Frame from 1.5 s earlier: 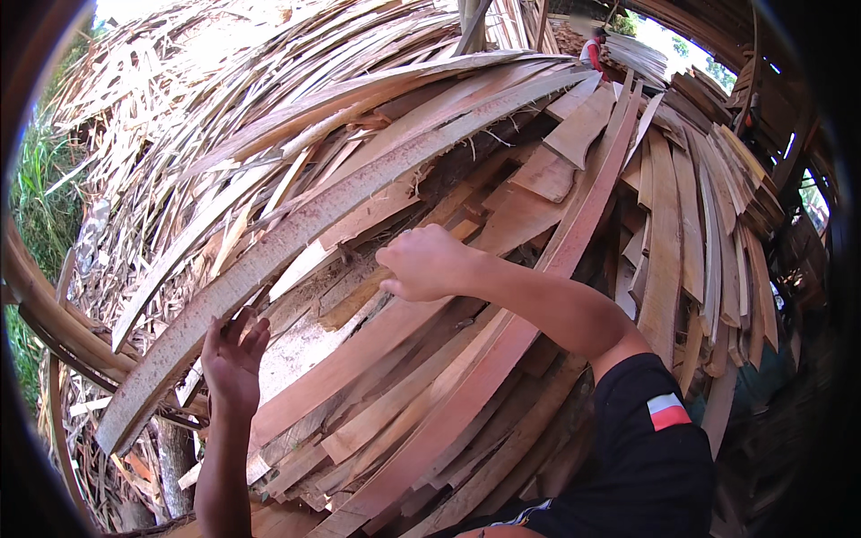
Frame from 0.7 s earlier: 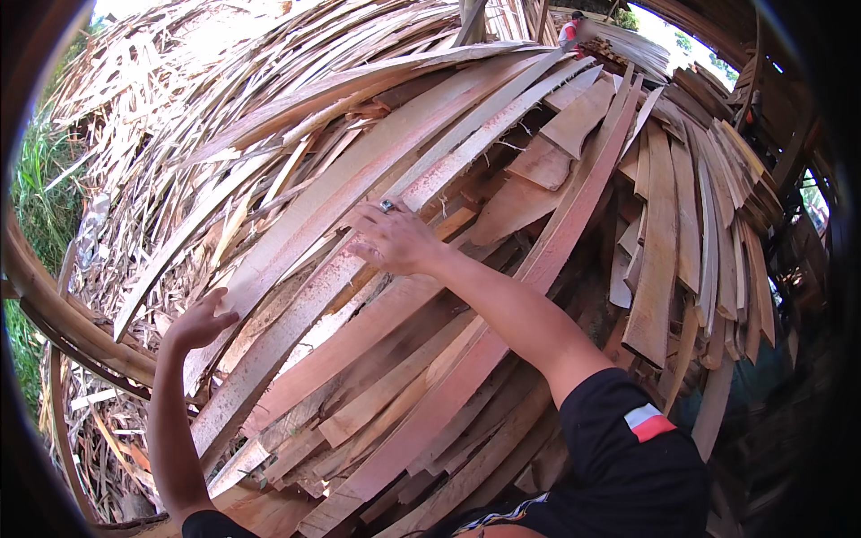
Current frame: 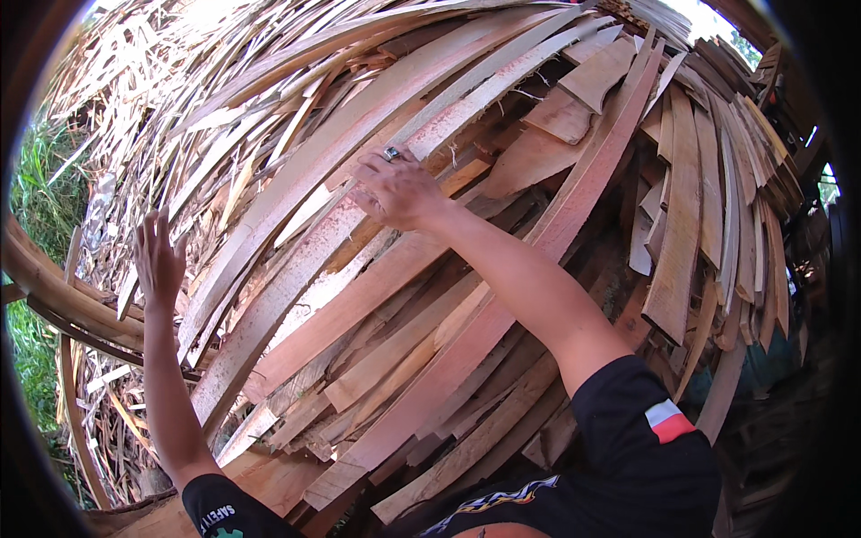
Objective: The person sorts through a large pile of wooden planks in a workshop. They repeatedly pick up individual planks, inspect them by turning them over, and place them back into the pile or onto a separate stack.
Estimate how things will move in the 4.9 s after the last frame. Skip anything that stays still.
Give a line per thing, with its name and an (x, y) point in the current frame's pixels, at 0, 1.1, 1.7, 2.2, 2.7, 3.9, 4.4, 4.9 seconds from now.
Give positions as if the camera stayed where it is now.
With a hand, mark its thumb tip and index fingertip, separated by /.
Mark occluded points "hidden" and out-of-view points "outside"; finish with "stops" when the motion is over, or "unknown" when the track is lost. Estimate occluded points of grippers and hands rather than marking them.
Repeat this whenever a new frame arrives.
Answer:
long speckled wooden beam: (336, 226) (345, 217) (349, 213) (348, 211) (370, 190) (275, 89) (312, 117) (337, 122)
wide pale pink plank: (309, 164) (309, 164) (309, 164) (309, 164) (309, 164) (309, 164) (323, 160) (348, 164)
long rough grey-brown plank: (229, 141) (229, 141) (263, 74) (268, 72) (311, 108) (345, 97) stops
reddish bark-covered slab: hidden hidden hidden hidden hidden (493, 81) (517, 48) (614, 67)
left hand: (181, 242)/(166, 214) (160, 235)/(154, 214) (117, 234)/(123, 213) (109, 235)/(114, 213) (174, 261)/(166, 234) (184, 180)/(204, 122) (260, 224)/(238, 160) (273, 195)/(260, 163)
right hand: (355, 195)/(357, 171) (351, 195)/(351, 171) (351, 199)/(355, 173) (348, 200)/(350, 174) (398, 202)/(384, 170) (437, 143)/(435, 126) (467, 76)/(465, 76) outside

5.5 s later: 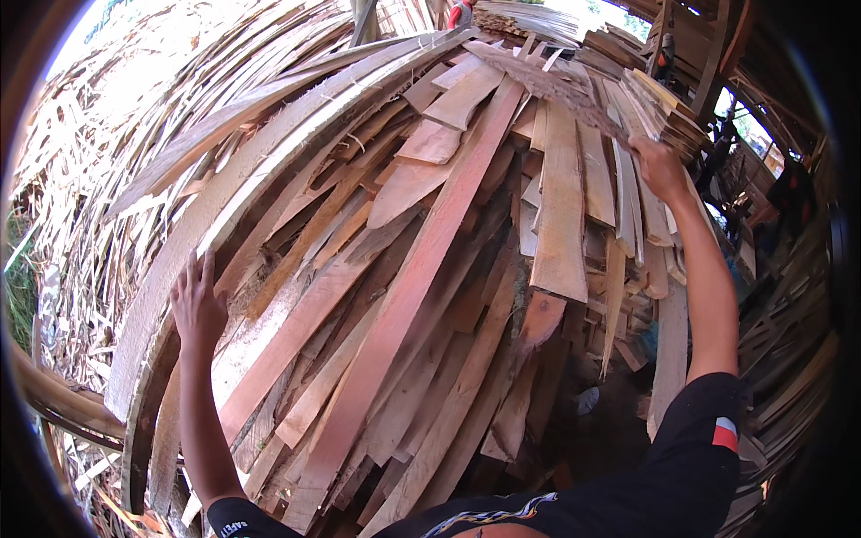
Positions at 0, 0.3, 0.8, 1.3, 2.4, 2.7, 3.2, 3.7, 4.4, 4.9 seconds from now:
long speckled wooden beam: (242, 208) (280, 171) (661, 412) stops
reddish bark-covered slab: (552, 87) (577, 159) (616, 289) (613, 361) (585, 371) (595, 371) (594, 369) (576, 339) (577, 341) (594, 387)
left hand: (217, 296)/(203, 251) (218, 301)/(200, 257) (538, 331)/(525, 286) (614, 383)/(600, 365) (597, 435)/(590, 419) (597, 431)/(590, 419) (589, 393)/(585, 381) (581, 393)/(582, 386) (583, 392)/(583, 380) (595, 368)/(590, 357)
right hand: (639, 150)/(630, 142) (666, 292)/(661, 278) (694, 451)/(699, 450) outside/(654, 533) (618, 532)/(618, 525) (622, 533)/(625, 524) (603, 528)/(603, 519) (582, 522)/(581, 510) (587, 523)/(589, 511) (608, 526)/(616, 518)

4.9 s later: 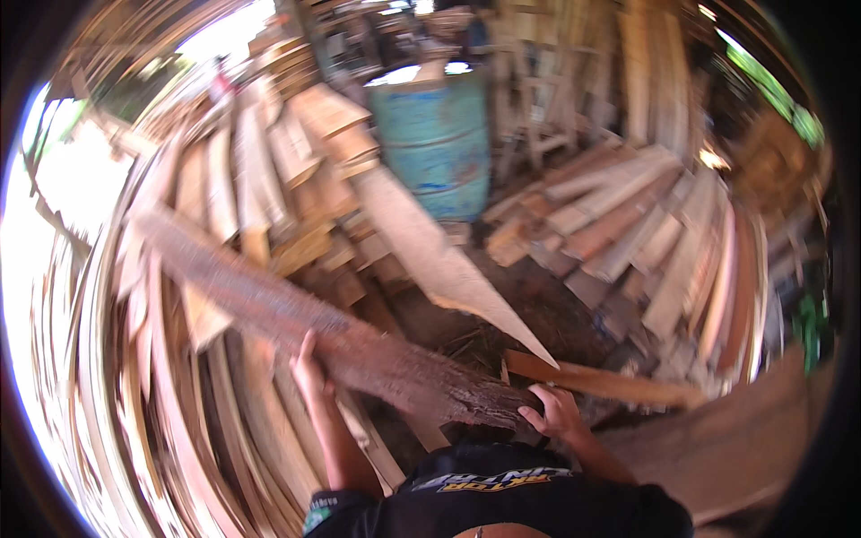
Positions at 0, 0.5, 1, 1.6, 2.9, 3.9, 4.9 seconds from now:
reddish bark-covered slab: (336, 343) (324, 312) (474, 243) (630, 323) (715, 283) (699, 283) (683, 286)
left hand: (307, 338)/(306, 330) (320, 322)/(320, 308) (478, 262)/(480, 246) (612, 351)/(617, 347) (512, 400)/(518, 390) (439, 409)/(444, 405) (508, 393)/(511, 388)
right hand: (518, 412)/(527, 391) (512, 427)/(525, 415) (520, 456)/(523, 459) (528, 470)/(521, 472) (685, 357)/(688, 366) (534, 441)/(540, 442) (620, 347)/(613, 349)

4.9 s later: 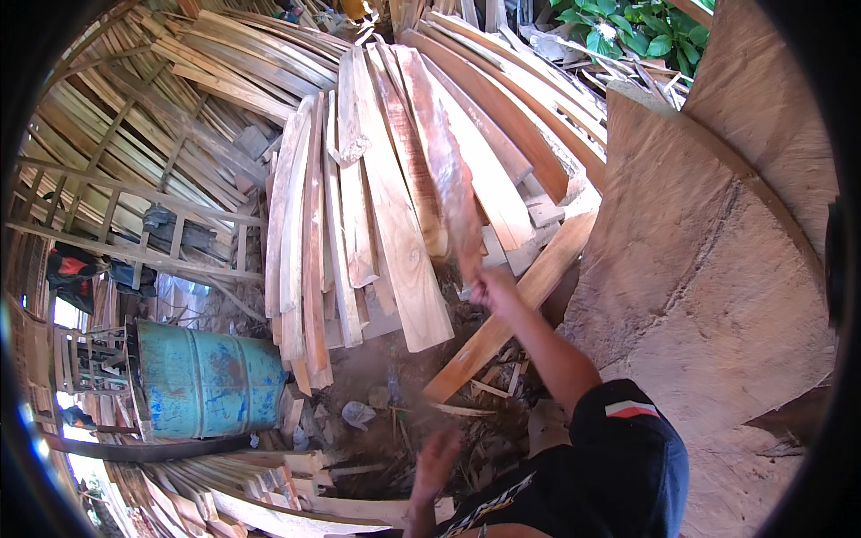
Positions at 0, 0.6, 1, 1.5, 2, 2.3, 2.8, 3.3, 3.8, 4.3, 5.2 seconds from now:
reddish bark-covered slab: (444, 155) (418, 292) (385, 382) (414, 519) outside outside hidden hidden hidden hidden hidden
left hand: (454, 449)/(451, 437) (410, 464)/(416, 453) outside outside outside unknown
right hand: (473, 271)/(471, 281) (444, 491)/(443, 492) (459, 312)/(448, 319) (453, 333)/(439, 330) (373, 421)/(361, 402) outside/(271, 529) unknown

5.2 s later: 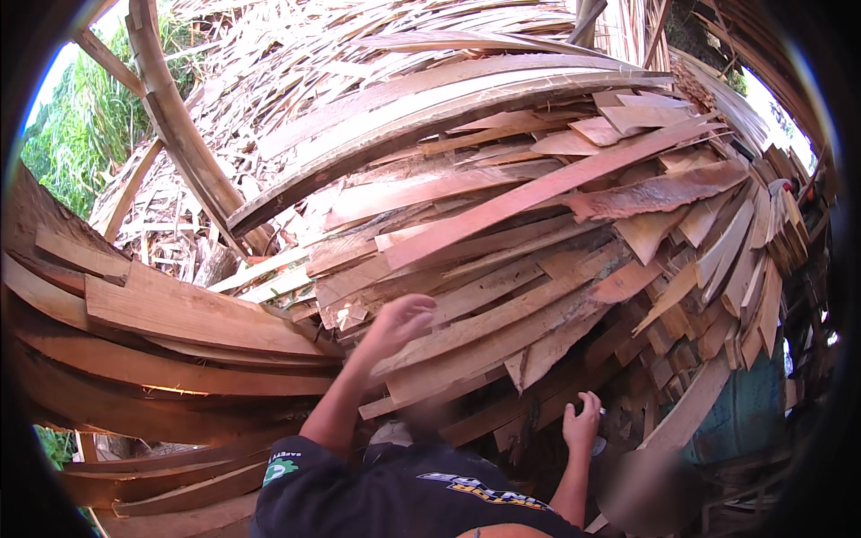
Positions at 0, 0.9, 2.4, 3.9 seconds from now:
long rough grey-brown plank: (390, 94) (413, 75) hidden (708, 337)
left hand: (430, 317)/(433, 305) (316, 141)/(315, 145) unknown
right hand: (572, 409)/(584, 397) (489, 392)/(506, 384) (651, 354)/(646, 338) unknown

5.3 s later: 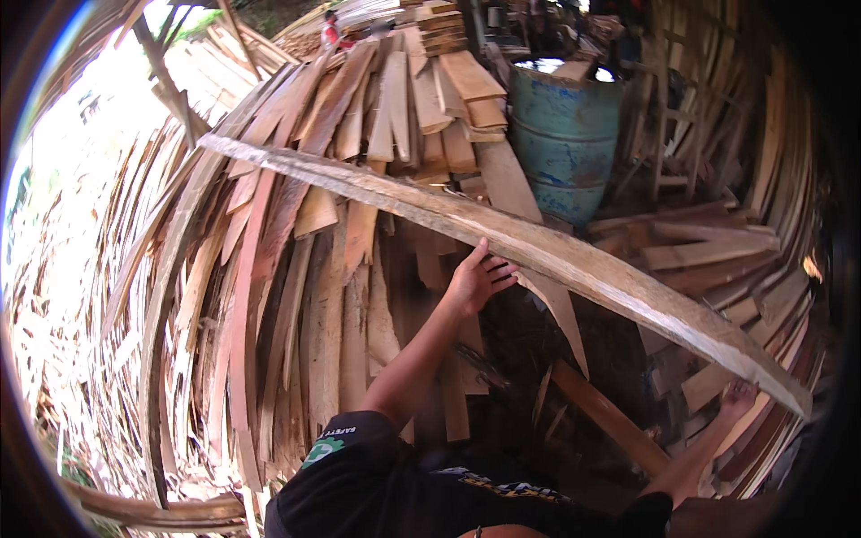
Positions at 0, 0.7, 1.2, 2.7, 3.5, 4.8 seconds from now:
long rough grey-brown plank: (498, 235) (639, 350) (668, 321) (693, 356) (708, 354) (724, 410)
left hand: (485, 240)/(502, 247) (572, 387)/(585, 376) (386, 267)/(377, 239) (564, 383)/(555, 378) (680, 352)/(671, 354) (613, 476)/(617, 458)
right hand: (759, 386)/(759, 376) (658, 363)/(661, 359) (722, 339)/(718, 332) (729, 345)/(726, 344) (585, 397)/(589, 388) (647, 471)/(646, 465)

